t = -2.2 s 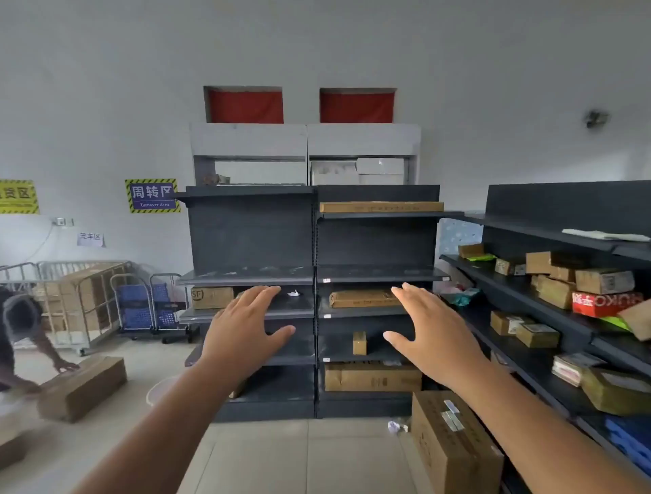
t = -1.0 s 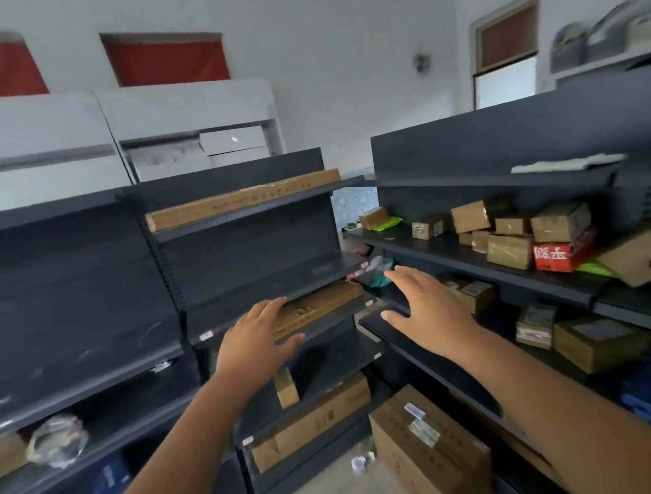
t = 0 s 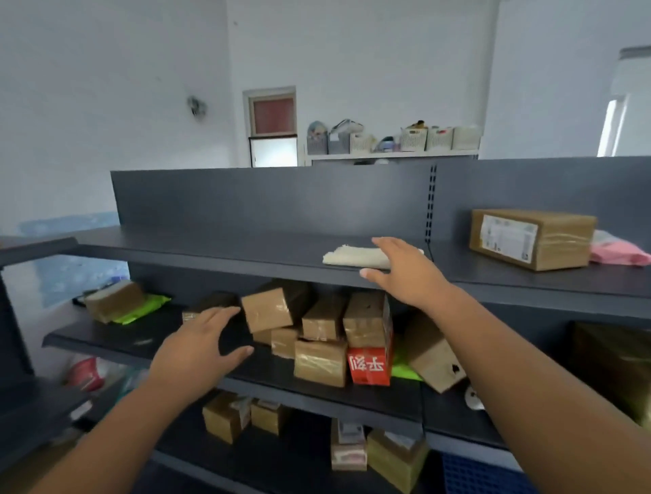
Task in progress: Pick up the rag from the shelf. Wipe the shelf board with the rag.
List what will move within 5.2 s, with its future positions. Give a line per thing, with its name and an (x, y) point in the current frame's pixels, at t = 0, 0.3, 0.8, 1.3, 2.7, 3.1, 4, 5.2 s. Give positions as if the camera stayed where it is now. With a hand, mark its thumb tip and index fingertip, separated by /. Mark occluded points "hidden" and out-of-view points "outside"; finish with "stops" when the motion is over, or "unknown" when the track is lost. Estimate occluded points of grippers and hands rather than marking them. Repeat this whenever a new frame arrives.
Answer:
off-white textured rag: (366, 257) (367, 258) (173, 274) outside outside outside outside outside
left hand: (251, 345)/(236, 302) (246, 340)/(233, 309) (86, 387)/(69, 357) outside outside outside outside unknown
right hand: (361, 269)/(374, 236) (341, 287)/(352, 261) (183, 258)/(184, 252) outside outside outside outside outside

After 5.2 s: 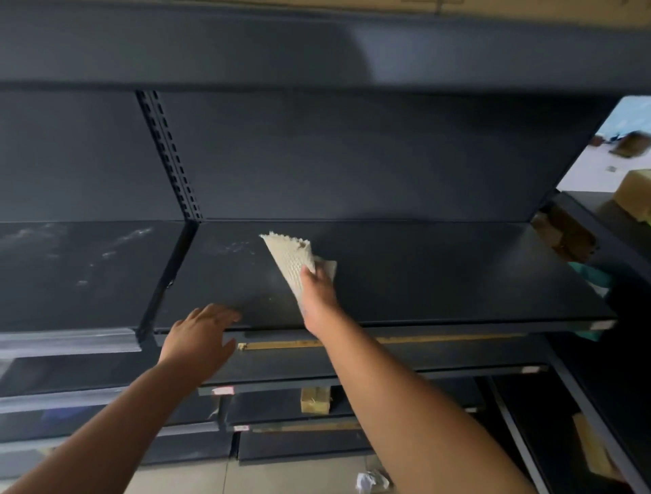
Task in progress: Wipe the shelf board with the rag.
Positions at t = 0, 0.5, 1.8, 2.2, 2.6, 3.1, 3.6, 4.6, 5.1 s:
off-white textured rag: (297, 263) (442, 218) (413, 280) (262, 282) (309, 245) (311, 284) (131, 263) (140, 219) (242, 236)
left hand: (234, 338)/(238, 311) (224, 333)/(233, 309) (209, 343)/(229, 310) (205, 358)/(220, 322) (174, 359)/(192, 325) (134, 346)/(145, 312) (61, 345)/(84, 321) (63, 339)/(88, 320) (56, 350)/(79, 314)
right hand: (302, 268)/(299, 261) (437, 227)/(437, 223) (386, 277)/(386, 271) (234, 282)/(233, 279) (336, 225)/(331, 221) (289, 293)/(288, 276) (135, 263)/(144, 254) (143, 227)/(152, 217) (243, 225)/(254, 219)

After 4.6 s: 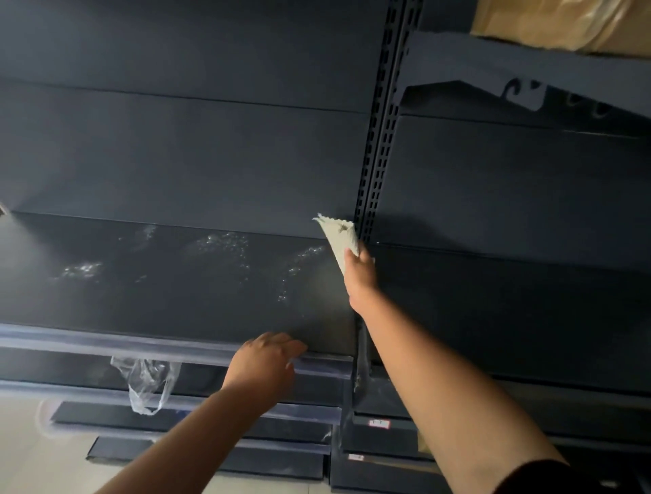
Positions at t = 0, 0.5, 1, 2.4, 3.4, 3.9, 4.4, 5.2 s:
off-white textured rag: (341, 241) (465, 274) (349, 308) (178, 260) (202, 236) (227, 222) (215, 293) (137, 231)
left hand: (290, 357)/(307, 340) (287, 368)/(304, 334) (157, 368)/(177, 328) (86, 355)/(97, 338) (70, 348)/(102, 333) (61, 371)/(98, 338) (25, 351)/(58, 311) outside
right hand: (347, 250)/(347, 240) (477, 264)/(477, 257) (320, 307)/(322, 296) (155, 265)/(157, 257) (173, 239)/(176, 239) (234, 216)/(242, 205) (190, 294)/(199, 286) (134, 249)/(146, 236)

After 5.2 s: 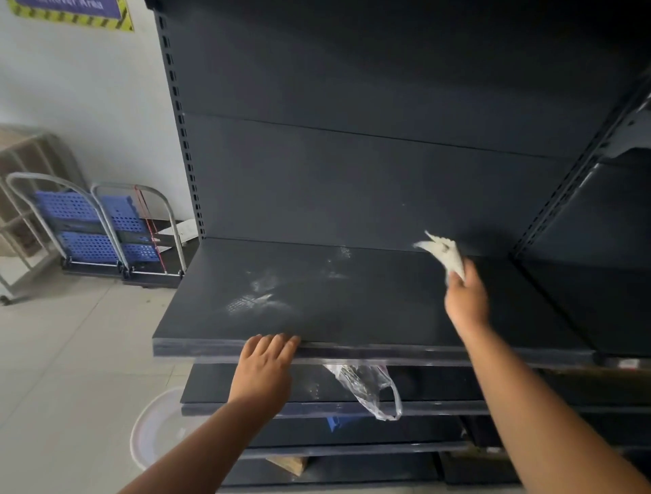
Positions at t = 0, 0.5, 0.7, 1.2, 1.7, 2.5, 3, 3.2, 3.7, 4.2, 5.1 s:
off-white textured rag: (445, 256) (340, 302) (274, 283) (440, 240) (301, 278) (529, 282) (257, 266) (294, 242) (395, 255) (161, 238) (161, 277)
left hand: (280, 383)/(294, 344) (267, 372)/(282, 335) (248, 373)/(262, 335) (253, 378)/(259, 337) (248, 380)/(259, 338) (246, 372)/(254, 343) (243, 383)/(257, 346) (241, 383)/(256, 345) (234, 381)/(260, 344) (202, 380)/(237, 352) (120, 397)/(152, 375)
right hand: (453, 271)/(451, 260) (316, 302)/(312, 296) (279, 288)/(277, 282) (439, 258)/(441, 246) (283, 286)/(275, 278) (505, 278)/(503, 272) (274, 262)/(263, 257) (320, 232)/(312, 230) (376, 250)/(372, 252) (193, 222)/(185, 222) (151, 279)/(147, 275)

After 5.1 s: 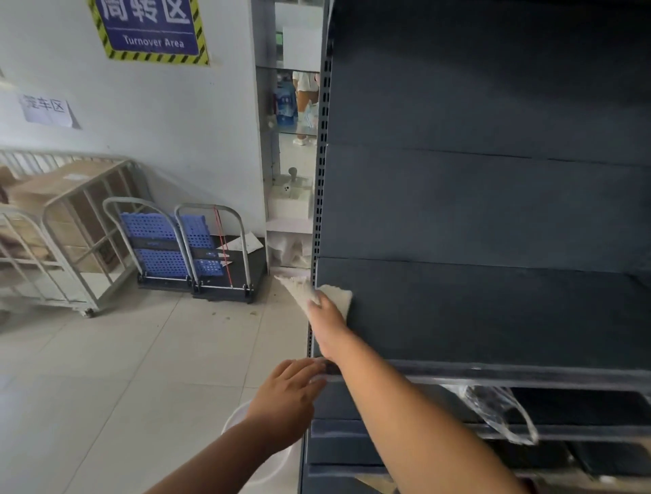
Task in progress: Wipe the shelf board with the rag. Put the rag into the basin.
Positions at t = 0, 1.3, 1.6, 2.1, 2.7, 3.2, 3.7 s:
off-white textured rag: (315, 298) (219, 332) (254, 325) (226, 411) (190, 357) (225, 419) (257, 437)
left hand: (304, 413)/(325, 393) (217, 412)/(232, 401) (219, 392)/(233, 395) (203, 415)/(210, 395) (166, 368)/(176, 348) (198, 429)/(214, 416) (239, 442)/(247, 433)
right hand: (309, 300)/(301, 296) (258, 307)/(249, 298) (282, 299)/(267, 297) (249, 393)/(238, 374) (216, 355)/(217, 337) (247, 426)/(247, 410) (271, 444)/(273, 433)

